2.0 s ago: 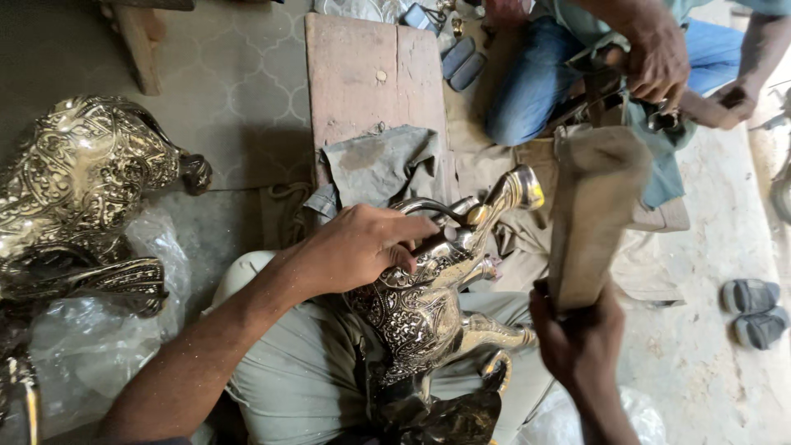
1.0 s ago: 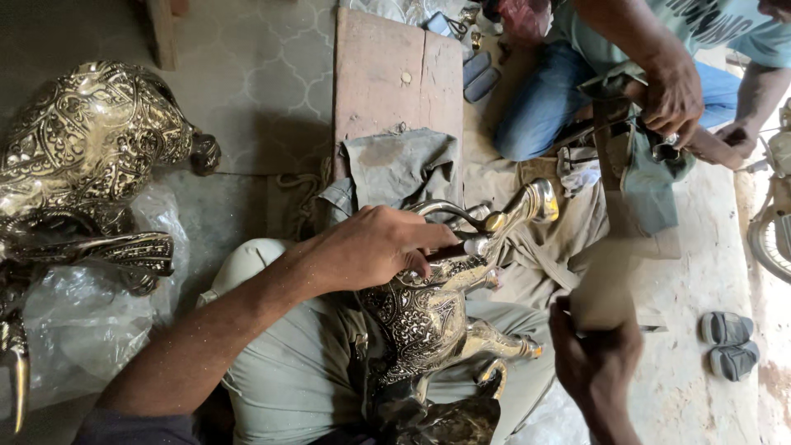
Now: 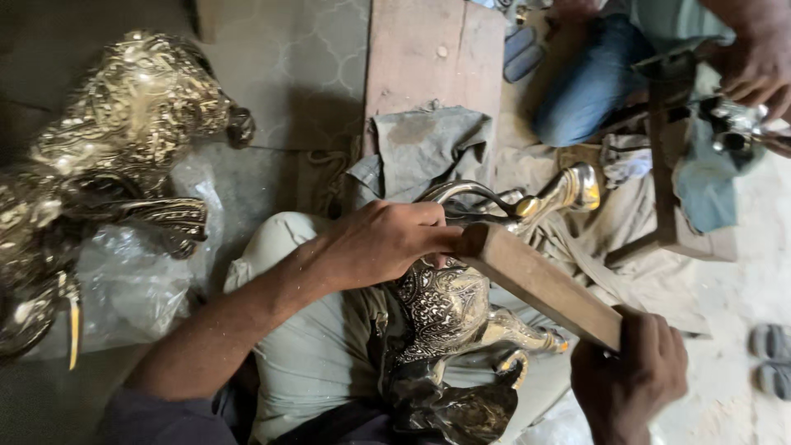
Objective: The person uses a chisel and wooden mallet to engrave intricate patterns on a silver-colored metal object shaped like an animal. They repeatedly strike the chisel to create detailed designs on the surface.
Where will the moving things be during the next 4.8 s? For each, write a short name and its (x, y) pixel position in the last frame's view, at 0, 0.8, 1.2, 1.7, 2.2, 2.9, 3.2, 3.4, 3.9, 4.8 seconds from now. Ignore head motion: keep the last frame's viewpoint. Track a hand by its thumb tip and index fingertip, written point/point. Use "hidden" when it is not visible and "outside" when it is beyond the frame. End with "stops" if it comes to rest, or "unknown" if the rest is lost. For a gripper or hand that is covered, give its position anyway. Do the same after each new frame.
wooden mallet stick: (550, 290) (507, 295) (494, 295) (477, 306) (475, 300) (615, 299) (622, 324) (640, 290) (568, 370) (574, 385)
small engraving chisel: (445, 251) hidden hidden hidden hidden (421, 237) (481, 223) (443, 270) (426, 273) (421, 283)
engraved metal elephant: (111, 142) (78, 128) (32, 165) outside outside (118, 178) stops
left hand: (446, 248)/(479, 238) outside outside outside outside (441, 260)/(433, 231) (498, 241)/(493, 222) (467, 266)/(446, 261) (439, 289)/(432, 283) (452, 272)/(439, 265)
right hand: (600, 324)/(613, 321) (506, 353)/(520, 326) (507, 348)/(518, 320) (504, 355)/(511, 323) (505, 355)/(513, 324) (534, 357)/(548, 346) (543, 370)/(566, 358) (574, 352)/(594, 344) (605, 290)/(635, 292) (614, 336)/(647, 319)

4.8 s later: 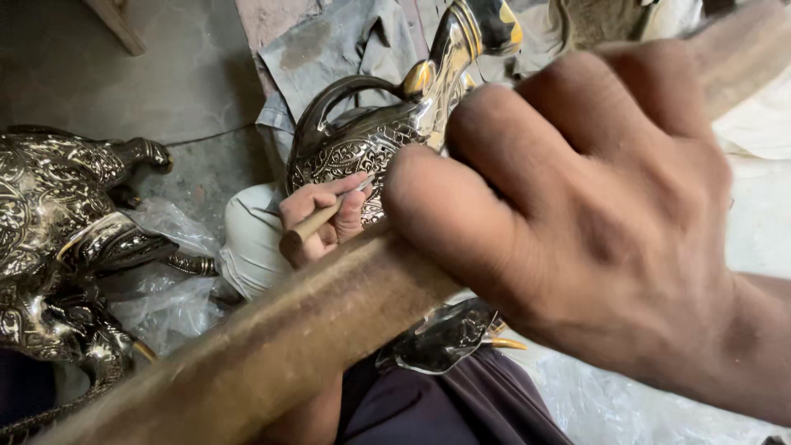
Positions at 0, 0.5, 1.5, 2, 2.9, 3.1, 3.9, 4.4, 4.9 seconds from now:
wooden mallet stick: (346, 303) (374, 244) (396, 301) (422, 227) (421, 296) (418, 289) (405, 297) (422, 232) (405, 274)
small engraving chisel: (321, 218) (336, 209) (334, 216) (336, 215) (340, 215) (340, 217) (344, 221) (354, 204) (354, 201)
left hand: (359, 191)/(338, 190) (369, 188)/(342, 192) (360, 193)/(344, 197) (379, 187)/(355, 192) (374, 203)/(351, 200) (369, 195)/(352, 198) (387, 209)/(358, 203) (388, 187)/(363, 192) (389, 187)/(380, 194)
right hand: (454, 209)/(459, 167) (455, 201)/(467, 169) (540, 206)/(532, 166) (542, 203)/(538, 163) (556, 208)/(535, 143) (563, 210)/(546, 148) (550, 209)/(548, 171) (564, 190)/(551, 139) (535, 179)/(541, 150)

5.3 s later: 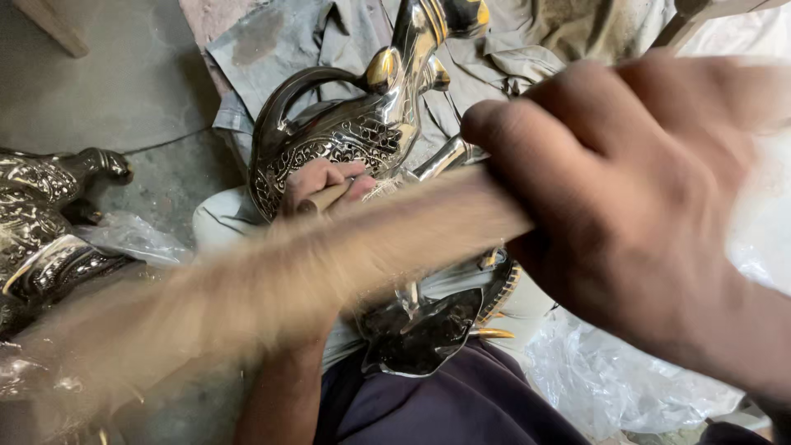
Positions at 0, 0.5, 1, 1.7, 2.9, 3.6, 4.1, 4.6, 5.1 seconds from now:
wooden mallet stick: (371, 253) (397, 209) (379, 277) (382, 289) (594, 134) (591, 196) (587, 184) (531, 180) (631, 190)
small engraving chisel: (328, 197) (332, 202) (337, 207) (345, 205) (224, 220) (322, 121) (401, 157) (421, 153) (415, 155)
left hand: (375, 187)/(356, 183) (377, 189)/(353, 193) (378, 190)/(360, 196) (383, 177)/(355, 182) (272, 208)/(228, 200) (345, 163)/(325, 121) (378, 171)/(408, 138) (372, 161)/(414, 138) (369, 157)/(407, 140)
right hand: (484, 154)/(496, 123) (499, 156)/(507, 123) (511, 184)/(525, 155) (511, 184)/(528, 153) (550, 214)/(602, 205) (540, 271)/(574, 241) (525, 247)/(543, 233) (512, 251)/(540, 239) (510, 250)/(539, 234)

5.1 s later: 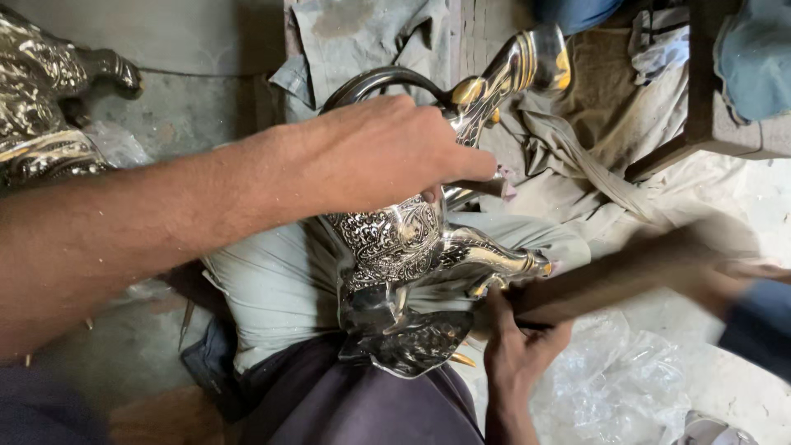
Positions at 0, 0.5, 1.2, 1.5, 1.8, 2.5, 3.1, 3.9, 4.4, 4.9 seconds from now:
wooden mallet stick: (618, 274) (550, 287) (610, 278) (547, 242) (624, 293) (572, 259) (598, 267) (629, 291) (595, 289) (556, 273)
small engraving chisel: (480, 185) (478, 198) (477, 200) (475, 203) (471, 201) (466, 202) (461, 199) (460, 198) (455, 208) (455, 217)
left hand: (438, 171)/(476, 169) (445, 174)/(497, 177) (435, 168)/(450, 167) (432, 171)/(439, 172) (431, 170)/(440, 172) (428, 180)/(444, 174) (428, 180)/(427, 177) (424, 181)/(425, 172) (422, 184)/(435, 172) (410, 185)/(412, 179)
right hand: (501, 293)/(529, 286) (500, 296)/(533, 281) (504, 289)/(525, 282) (501, 286)/(527, 276) (515, 277)/(547, 276) (499, 285)/(535, 285) (501, 285)/(514, 314) (510, 289)/(531, 296) (516, 289)/(528, 327) (519, 291)/(547, 300)

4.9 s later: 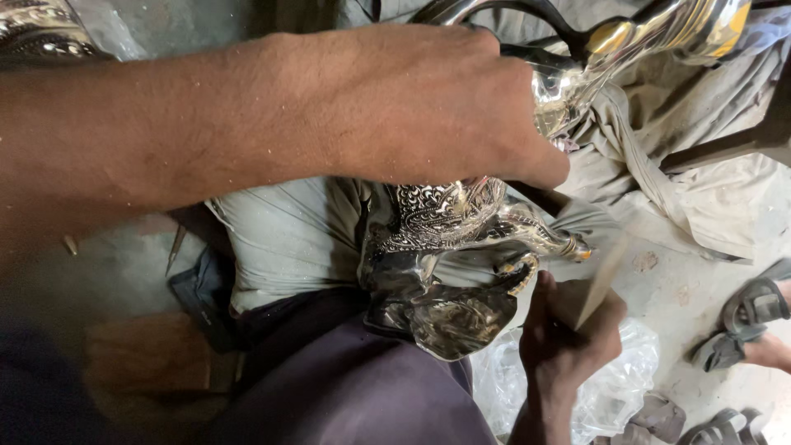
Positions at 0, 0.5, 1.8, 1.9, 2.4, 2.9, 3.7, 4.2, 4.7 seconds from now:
wooden mallet stick: (593, 272) (615, 249) outside outside outside outside outside outside outside
small engraving chisel: (539, 197) (535, 178) outside outside outside (385, 0) (381, 5) (376, 21) (367, 28)
left hand: (491, 142)/(495, 135) (499, 124)/(527, 125) (414, 18)/outside (413, 17)/outside (412, 24)/(404, 0) (409, 22)/(398, 12) (402, 18)/(398, 20) (408, 32)/(400, 35) (386, 37)/(374, 18)
right hand: (546, 282)/(575, 298) (555, 289)/(592, 296) outside outside outside outside outside outside outside

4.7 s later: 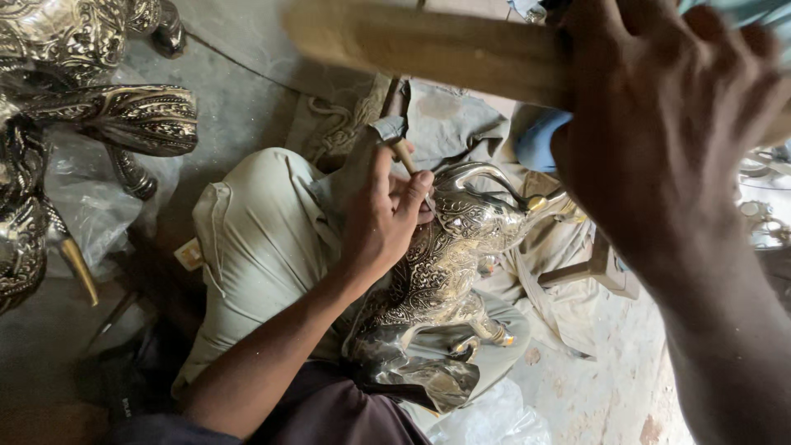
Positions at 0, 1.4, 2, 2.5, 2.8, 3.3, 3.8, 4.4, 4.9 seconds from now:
wooden mallet stick: (519, 62) (479, 112) (452, 92) (469, 129) (439, 110) (473, 149) (461, 160) (487, 167) (666, 165)
small engraving chisel: (409, 164) (413, 170) (417, 170) (420, 176) (417, 174) (420, 184) (422, 189) (433, 200) (415, 136)
left hand: (424, 174)/(413, 159) (436, 181)/(425, 175) (436, 183)/(424, 179) (436, 186)/(428, 181) (439, 188)/(427, 186) (438, 195)/(431, 189) (445, 194)/(433, 187) (449, 210)/(442, 203) (426, 143)/(417, 122)
right hand: (595, 76)/(591, 88) (565, 83)/(554, 82) (548, 89)/(546, 79) (561, 108)/(570, 111) (563, 122)/(560, 112) (576, 157)/(579, 140) (586, 186)/(582, 153) (599, 191)/(594, 159) (579, 294)/(625, 289)

